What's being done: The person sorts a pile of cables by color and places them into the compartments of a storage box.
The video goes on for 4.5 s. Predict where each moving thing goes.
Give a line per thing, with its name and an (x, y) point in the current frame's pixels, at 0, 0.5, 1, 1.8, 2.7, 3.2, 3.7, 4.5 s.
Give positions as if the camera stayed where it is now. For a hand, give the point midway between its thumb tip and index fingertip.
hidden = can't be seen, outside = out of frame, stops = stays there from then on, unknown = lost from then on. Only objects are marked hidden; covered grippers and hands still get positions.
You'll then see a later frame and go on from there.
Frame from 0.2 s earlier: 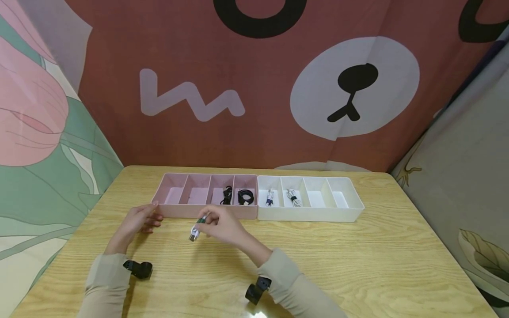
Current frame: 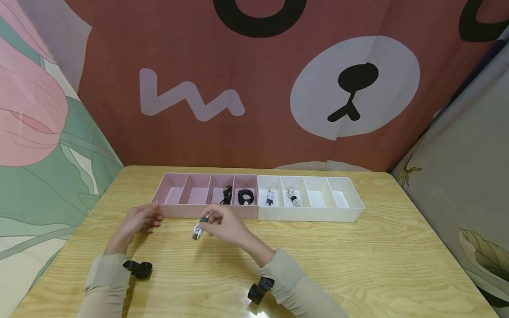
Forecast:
coiled white USB cable with green tie: (200, 227) (209, 223) (220, 216) (244, 208) (275, 202) (292, 196) (308, 193) (318, 192)
right hand: (201, 224) (211, 220) (223, 213) (247, 205) (280, 200) (297, 194) (313, 191) (324, 187)

